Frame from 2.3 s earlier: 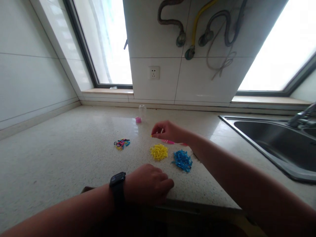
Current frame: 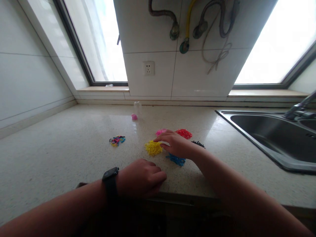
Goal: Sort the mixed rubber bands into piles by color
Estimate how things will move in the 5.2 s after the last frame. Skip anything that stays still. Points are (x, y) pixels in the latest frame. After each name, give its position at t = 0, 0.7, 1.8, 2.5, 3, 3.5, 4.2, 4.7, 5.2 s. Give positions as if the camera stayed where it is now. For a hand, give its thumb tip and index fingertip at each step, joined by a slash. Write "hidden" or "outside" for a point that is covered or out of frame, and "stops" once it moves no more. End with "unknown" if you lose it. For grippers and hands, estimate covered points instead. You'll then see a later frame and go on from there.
black rubber band: hidden hidden hidden (120, 137) (123, 134) (126, 133) (151, 145) (189, 149) hidden
left hand: (161, 184)/(158, 183) (160, 184)/(157, 183) (121, 134)/(121, 136) (122, 136)/(121, 137) (122, 134)/(122, 135) (126, 134)/(124, 134) (148, 144)/(147, 143) (181, 165)/(190, 152) (198, 168)/(203, 154)
right hand: (161, 145)/(153, 143) (178, 128)/(173, 126) (196, 125)/(192, 125) (195, 125)/(192, 125) (195, 125)/(192, 126) (194, 126)/(191, 126) (193, 127)/(190, 127) stops

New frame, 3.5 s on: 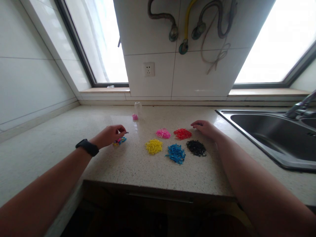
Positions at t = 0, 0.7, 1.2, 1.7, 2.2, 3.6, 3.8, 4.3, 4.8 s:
black rubber band: (127, 132) (151, 143) (188, 147) hidden hidden hidden hidden hidden hidden
blue rubber band: hidden hidden hidden hidden hidden hidden (124, 139) (124, 139) (132, 140)
left hand: (127, 133)/(125, 134) (148, 143)/(147, 142) (180, 163)/(188, 150) (196, 166)/(201, 152) (191, 182)/(198, 168) (178, 202)/(189, 190) (178, 202)/(189, 190) stops
right hand: (194, 125)/(191, 126) (193, 127)/(189, 126) (193, 127)/(189, 127) (192, 126)/(188, 126) (192, 127)/(188, 127) (146, 131)/(142, 131) (133, 137)/(131, 137) (128, 138)/(127, 138) (137, 139)/(135, 140)

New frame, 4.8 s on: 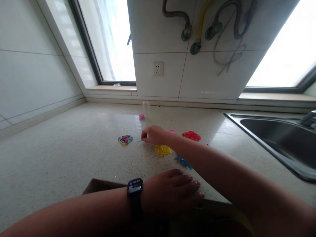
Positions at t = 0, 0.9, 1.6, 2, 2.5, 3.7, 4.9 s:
blue rubber band: (140, 141) (192, 137) (191, 141) (190, 149) (189, 155) hidden hidden
left hand: (193, 207)/(202, 196) (192, 207)/(204, 197) (192, 207)/(205, 198) (192, 206)/(205, 198) (193, 207)/(205, 198) (164, 154)/(168, 152) (129, 132)/(126, 134)
right hand: (144, 140)/(143, 140) (192, 138)/(193, 138) (193, 143)/(194, 141) (192, 150)/(192, 149) (191, 156)/(189, 156) (201, 134)/(200, 134) (202, 133)/(202, 134)

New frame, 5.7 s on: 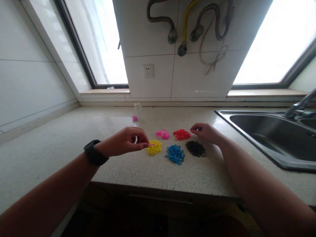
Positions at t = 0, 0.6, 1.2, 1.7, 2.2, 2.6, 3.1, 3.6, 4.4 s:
pink rubber band: (152, 144) (164, 157) (159, 134) (161, 132) hidden hidden hidden hidden hidden
left hand: (148, 147)/(148, 147) (160, 158)/(159, 156) (158, 133)/(156, 134) (161, 131)/(159, 132) (158, 130)/(157, 130) (150, 141)/(148, 142) (144, 153)/(144, 152) (145, 160)/(147, 157) (158, 192)/(157, 184)
right hand: (191, 131)/(191, 132) (191, 131)/(190, 132) (191, 132)/(190, 132) (191, 132)/(190, 132) (191, 132)/(190, 133) (191, 132)/(190, 132) (191, 132)/(191, 132) (192, 132)/(191, 132) (184, 128)/(184, 129)

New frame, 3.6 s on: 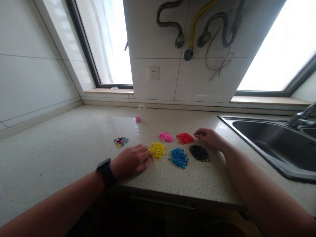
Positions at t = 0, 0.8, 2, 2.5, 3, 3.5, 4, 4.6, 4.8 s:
blue rubber band: hidden hidden (126, 140) (126, 140) (126, 140) (126, 140) (125, 141) (146, 137) (166, 133)
left hand: (148, 162)/(150, 159) (162, 195)/(161, 187) (163, 195)/(162, 187) (163, 195)/(162, 188) (163, 195)/(163, 187) (163, 195)/(162, 188) (163, 195)/(162, 188) (161, 194)/(162, 189) (160, 194)/(161, 189)
right hand: (195, 136)/(194, 136) (188, 132)/(187, 132) (130, 139)/(129, 139) (129, 140)/(128, 140) (129, 141)/(129, 140) (129, 142)/(129, 142) (128, 142)/(128, 142) (147, 140)/(147, 139) (166, 136)/(167, 137)

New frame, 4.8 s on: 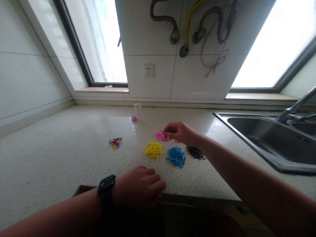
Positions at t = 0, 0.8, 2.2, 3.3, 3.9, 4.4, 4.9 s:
blue rubber band: (163, 132) (182, 134) (180, 152) hidden hidden hidden hidden
left hand: (158, 195)/(160, 190) (158, 193)/(161, 191) (157, 193)/(160, 190) (157, 193)/(160, 191) (155, 188)/(158, 182) (114, 135)/(112, 134) (111, 142)/(111, 141)
right hand: (163, 135)/(164, 136) (182, 141)/(182, 137) (183, 154)/(182, 154) (194, 133)/(192, 133) (199, 132)/(197, 133) stops

